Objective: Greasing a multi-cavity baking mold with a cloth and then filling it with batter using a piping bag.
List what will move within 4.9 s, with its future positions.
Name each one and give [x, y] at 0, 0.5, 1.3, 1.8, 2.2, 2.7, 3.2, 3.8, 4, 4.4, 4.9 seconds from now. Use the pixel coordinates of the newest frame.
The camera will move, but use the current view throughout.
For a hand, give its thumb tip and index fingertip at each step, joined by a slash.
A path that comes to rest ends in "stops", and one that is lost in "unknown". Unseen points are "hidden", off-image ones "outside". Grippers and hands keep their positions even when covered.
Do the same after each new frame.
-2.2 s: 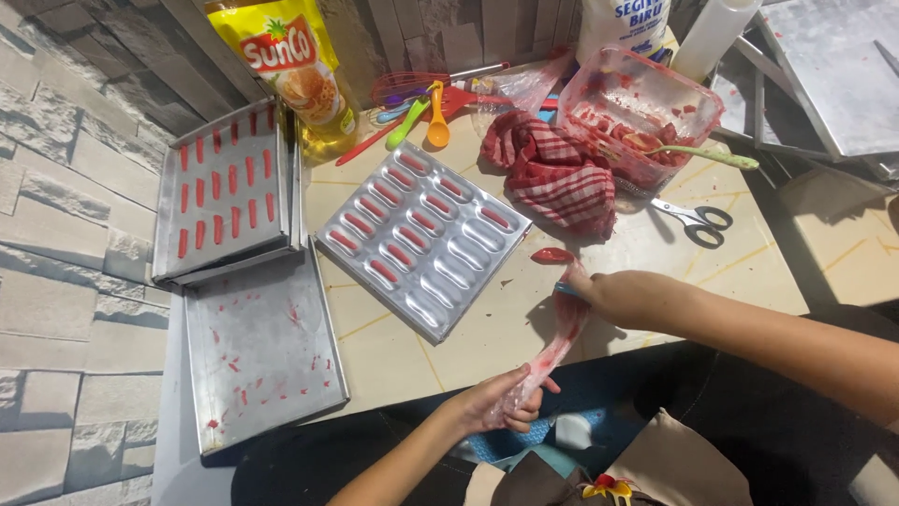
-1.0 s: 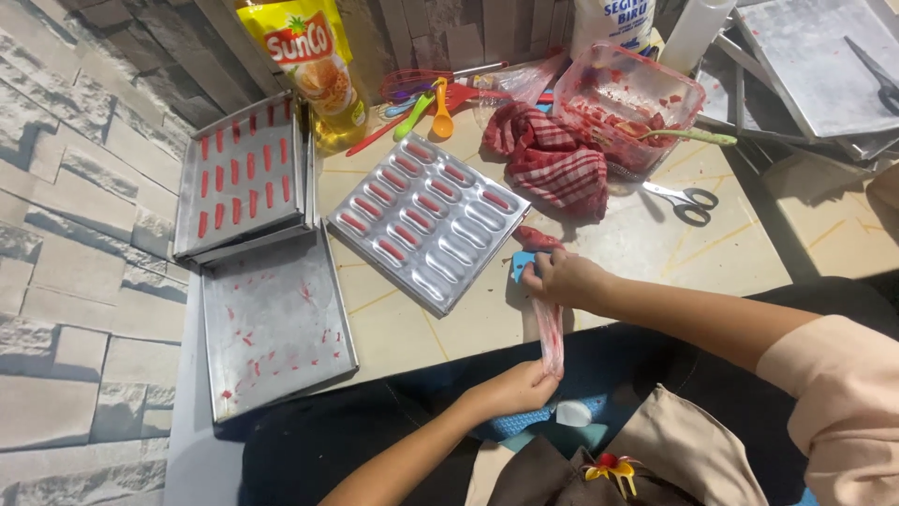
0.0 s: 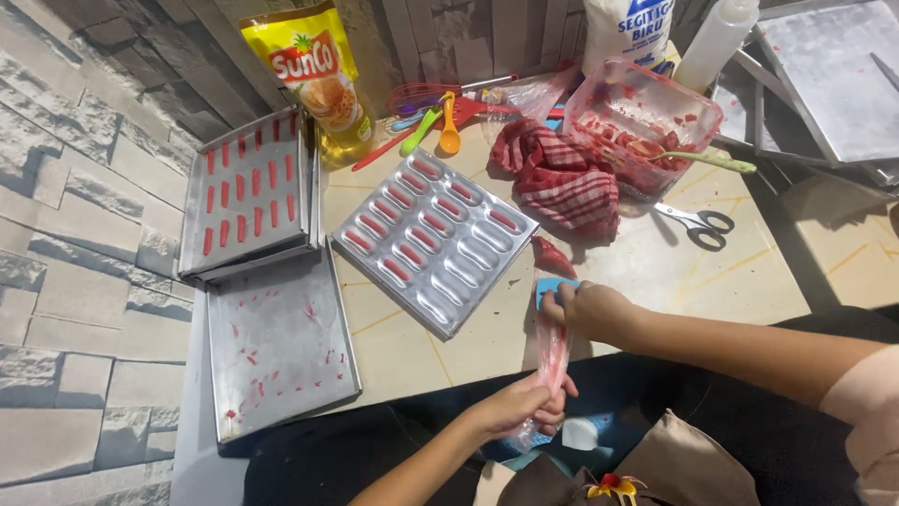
clear piping bag with red batter: [552, 342] [560, 338] [558, 341] [553, 338] [542, 319] [532, 310] [569, 290] [568, 281] stops
blue plastic dough scraper: [553, 291] [547, 283] [639, 268] [651, 277] stops
left hand: [553, 398]/[573, 393] [564, 406]/[565, 425] [570, 418]/[558, 394] [433, 352]/[418, 317] [440, 341]/[422, 306] [449, 348]/[436, 307] [451, 342]/[439, 308] stops
right hand: [570, 306]/[551, 290] [565, 297]/[539, 282] [665, 289]/[623, 264] [535, 277]/[548, 245] [539, 257]/[532, 234] [516, 244]/[529, 252] [503, 243]/[530, 251] [495, 240]/[503, 239] [493, 237]/[498, 235] [493, 234]/[508, 238] [498, 241]/[513, 246]

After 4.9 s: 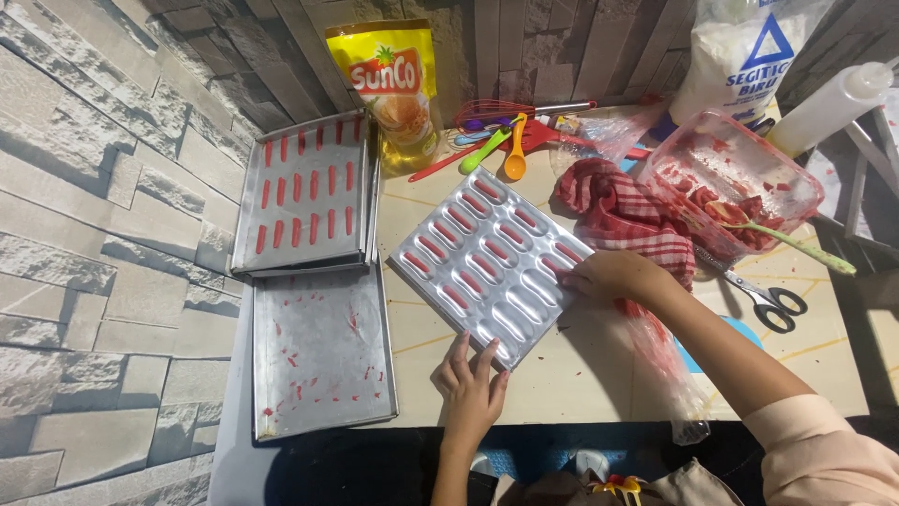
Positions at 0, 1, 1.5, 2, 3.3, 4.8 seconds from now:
clear piping bag with red batter: [650, 344] [656, 361] [641, 357] [639, 355] [658, 364] [626, 379]
right hand: [567, 282]/[579, 286] [566, 296]/[564, 296] [543, 290]/[566, 291] [537, 288]/[559, 288] [560, 304]/[569, 310] [526, 312]/[544, 304]

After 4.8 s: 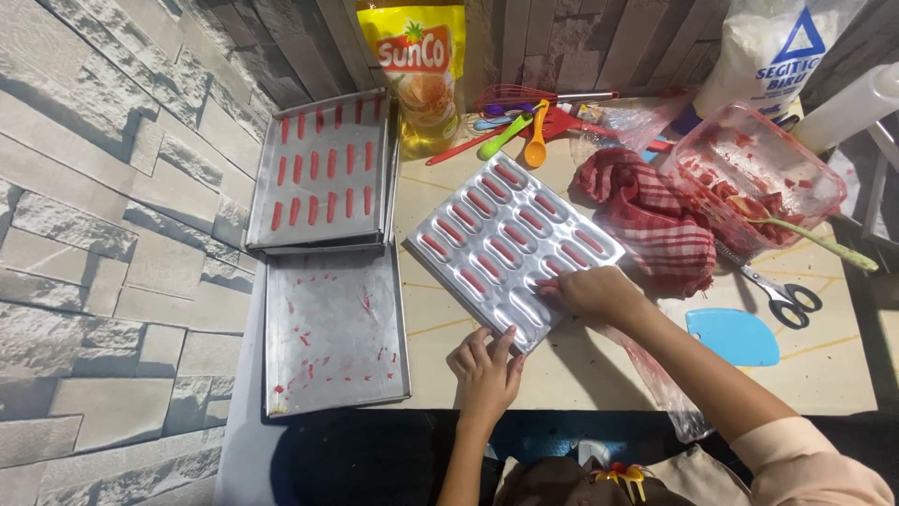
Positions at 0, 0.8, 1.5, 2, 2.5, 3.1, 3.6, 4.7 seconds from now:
clear piping bag with red batter: [645, 363] [651, 361] [659, 354] [673, 362] [674, 372] [688, 409] [722, 429] [629, 393]
right hand: [545, 294]/[562, 287] [546, 293]/[553, 282] [556, 306]/[581, 306] [568, 310]/[578, 317] [630, 299]/[616, 310] [666, 356]/[682, 329] [778, 349]/[760, 324] [564, 338]/[582, 340]

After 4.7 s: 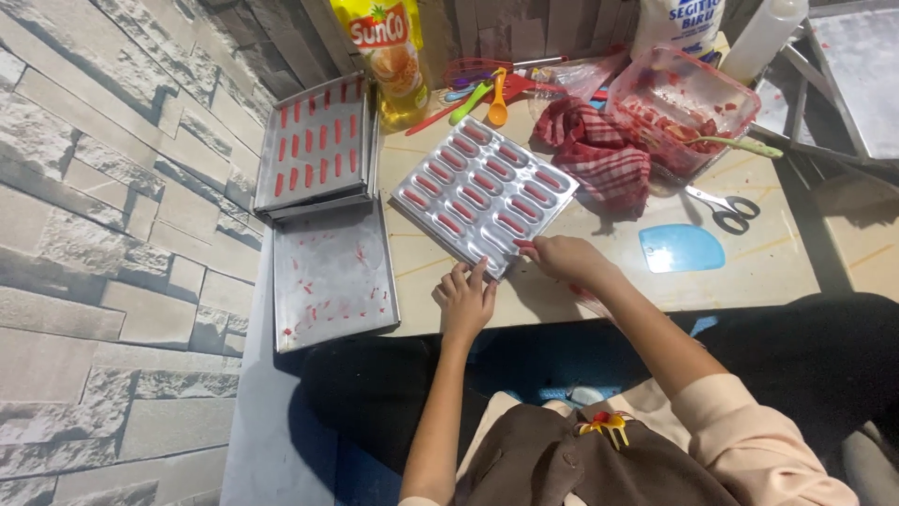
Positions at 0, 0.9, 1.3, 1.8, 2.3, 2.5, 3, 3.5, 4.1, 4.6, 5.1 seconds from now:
clear piping bag with red batter: [583, 294] [551, 271] [554, 272] [564, 277] [578, 281] [584, 284] [554, 284] [589, 312] [596, 316] [599, 308] [618, 288]
right hand: [522, 250]/[542, 256] [500, 238]/[517, 245] [503, 241]/[520, 247] [512, 250]/[527, 253] [522, 256]/[537, 261] [529, 257]/[540, 263] [505, 260]/[498, 245] [512, 265]/[494, 243] [517, 269]/[502, 251] [514, 273]/[509, 262] [556, 236]/[571, 243]

